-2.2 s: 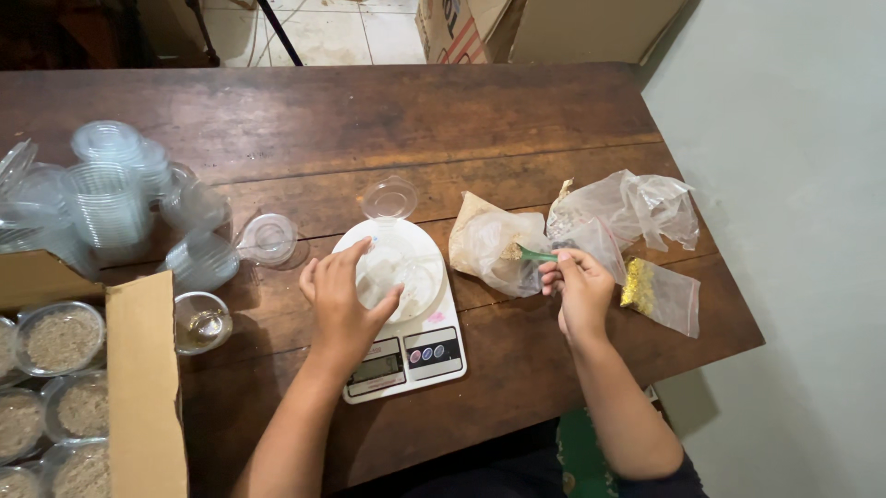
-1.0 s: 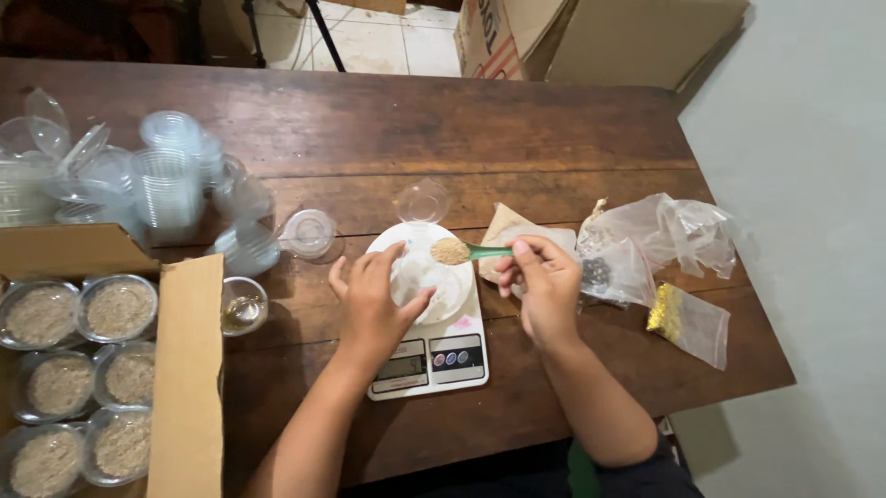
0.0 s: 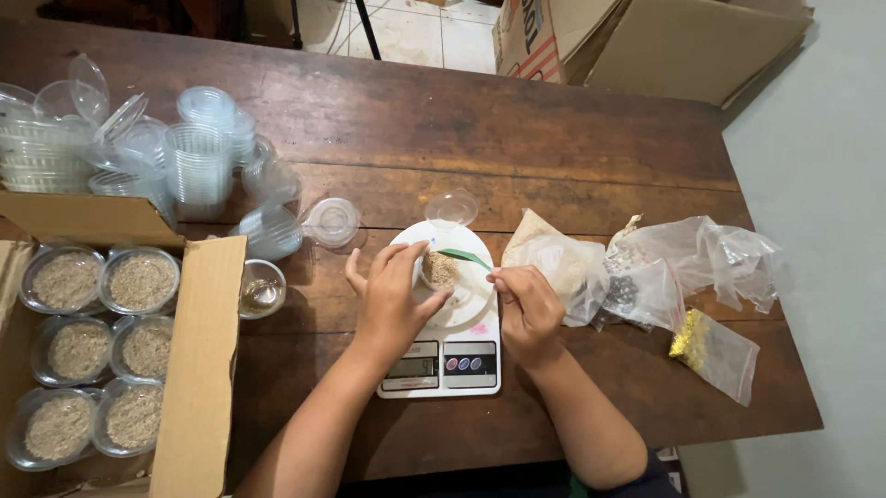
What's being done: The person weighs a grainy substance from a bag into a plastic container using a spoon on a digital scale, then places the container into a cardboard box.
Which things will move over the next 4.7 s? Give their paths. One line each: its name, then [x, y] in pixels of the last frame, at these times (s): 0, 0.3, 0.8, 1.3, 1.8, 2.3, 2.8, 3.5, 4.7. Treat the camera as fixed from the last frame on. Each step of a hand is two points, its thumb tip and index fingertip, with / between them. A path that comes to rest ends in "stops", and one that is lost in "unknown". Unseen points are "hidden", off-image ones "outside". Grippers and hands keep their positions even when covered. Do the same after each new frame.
green plastic spoon: [469, 256] [472, 255] [455, 270] [457, 278] [463, 275] [460, 267] [474, 268] [587, 268] [582, 273]
left hand: [444, 294]/[427, 243] [445, 298]/[422, 244] [380, 249]/[390, 225] [364, 228]/[392, 229] [365, 228]/[392, 231] stops
right hand: [499, 275]/[488, 275] [501, 271]/[491, 270] [484, 285]/[469, 287] [491, 286]/[475, 292] [496, 287]/[479, 292] [492, 285]/[475, 288] [508, 289]/[491, 289] [609, 279]/[592, 273] [608, 275]/[598, 272]

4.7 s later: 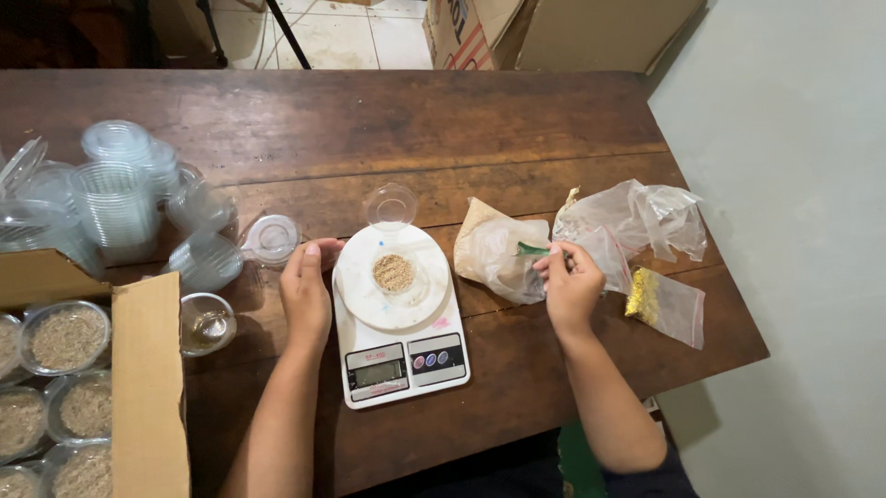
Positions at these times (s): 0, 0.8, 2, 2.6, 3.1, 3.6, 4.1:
green plastic spoon: [532, 250] [554, 269] [411, 267] [409, 261] [405, 267] [408, 265] [401, 264]
right hand: [556, 248]/[546, 248] [596, 272]/[588, 269] [448, 264]/[438, 266] [438, 280]/[427, 284] [435, 277]/[425, 285] [442, 276]/[432, 282] [437, 280]/[418, 280]

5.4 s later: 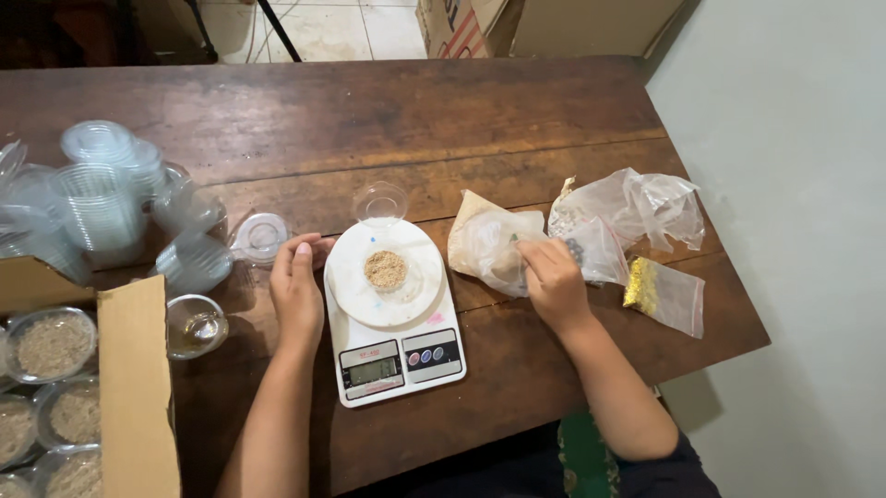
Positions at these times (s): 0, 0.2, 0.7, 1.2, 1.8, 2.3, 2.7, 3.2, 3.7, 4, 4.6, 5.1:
green plastic spoon: [514, 241] [512, 246] [517, 247] [530, 252] [546, 260] [466, 239] [411, 258] [403, 251] [402, 261] [391, 264] stops
right hand: [528, 251]/[514, 248] [524, 250]/[519, 249] [531, 244]/[523, 244] [559, 251]/[552, 249] [590, 267]/[582, 264] [514, 235]/[506, 234] [451, 252]/[443, 253] [439, 261]/[430, 267] [443, 264]/[427, 270] [429, 271]/[414, 273] [440, 268]/[423, 270] [442, 271]/[416, 276]

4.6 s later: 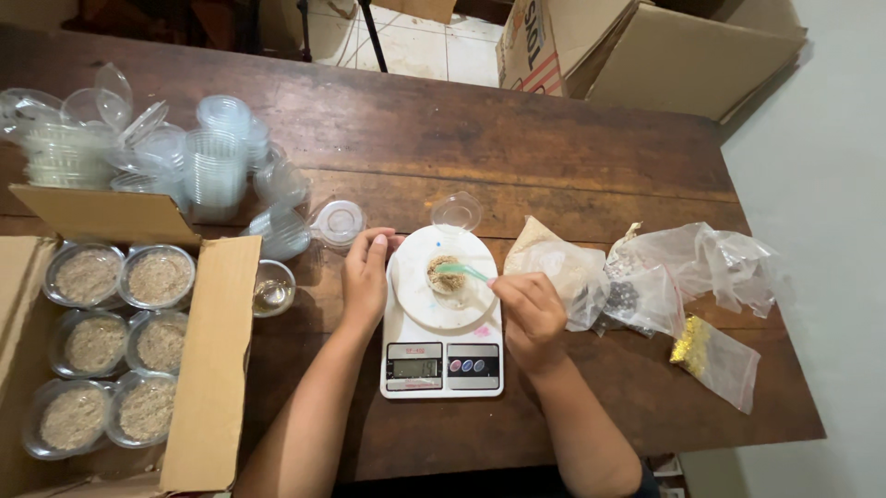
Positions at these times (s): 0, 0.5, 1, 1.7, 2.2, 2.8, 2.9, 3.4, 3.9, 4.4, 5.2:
green plastic spoon: [462, 268] [461, 274] [464, 268] [601, 293] [592, 270] [582, 274] [579, 277] [572, 280] [590, 284] [597, 304] [510, 264]
right hand: [504, 287]/[487, 286] [505, 290]/[479, 290] [502, 285]/[484, 284] [644, 311]/[633, 310] [610, 280]/[600, 272] [594, 280]/[590, 276] [589, 279]/[583, 276] [581, 277]/[570, 275] [615, 288]/[606, 286] [635, 319]/[627, 315] [559, 269]/[551, 266]

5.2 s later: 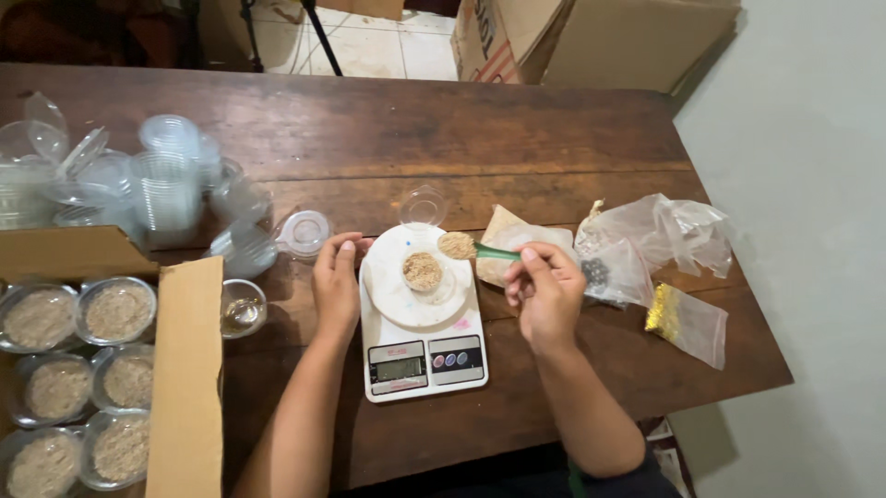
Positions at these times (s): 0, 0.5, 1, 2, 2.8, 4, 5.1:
green plastic spoon: [480, 250] [446, 267] [444, 262] [438, 273] [431, 261] [447, 255] [540, 243]
right hand: [528, 250]/[520, 248] [483, 265]/[473, 266] [480, 266]/[470, 266] [479, 286]/[460, 287] [475, 282]/[451, 280] [492, 273]/[471, 273] [550, 255]/[542, 253]

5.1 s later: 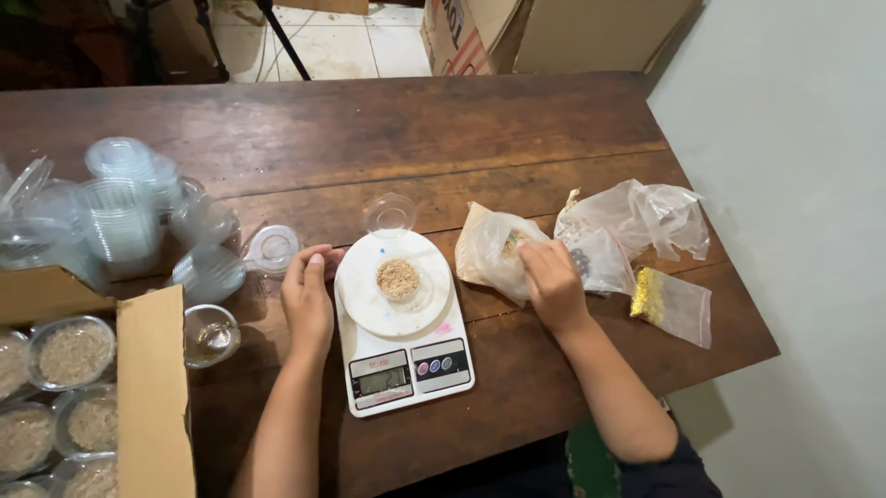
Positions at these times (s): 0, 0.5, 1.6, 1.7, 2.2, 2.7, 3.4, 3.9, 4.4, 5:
green plastic spoon: [514, 241] [524, 244] [535, 258] [537, 260] [546, 277] [526, 261] [422, 276] [418, 276] [419, 266] [412, 265]
right hand: [524, 252]/[516, 251] [550, 260]/[536, 256] [558, 262]/[553, 262] [564, 266]/[558, 265] [578, 288]/[576, 286] [570, 268]/[567, 265] [459, 274]/[454, 271] [450, 277]/[443, 278] [451, 276]/[447, 281] [439, 288]/[435, 285]

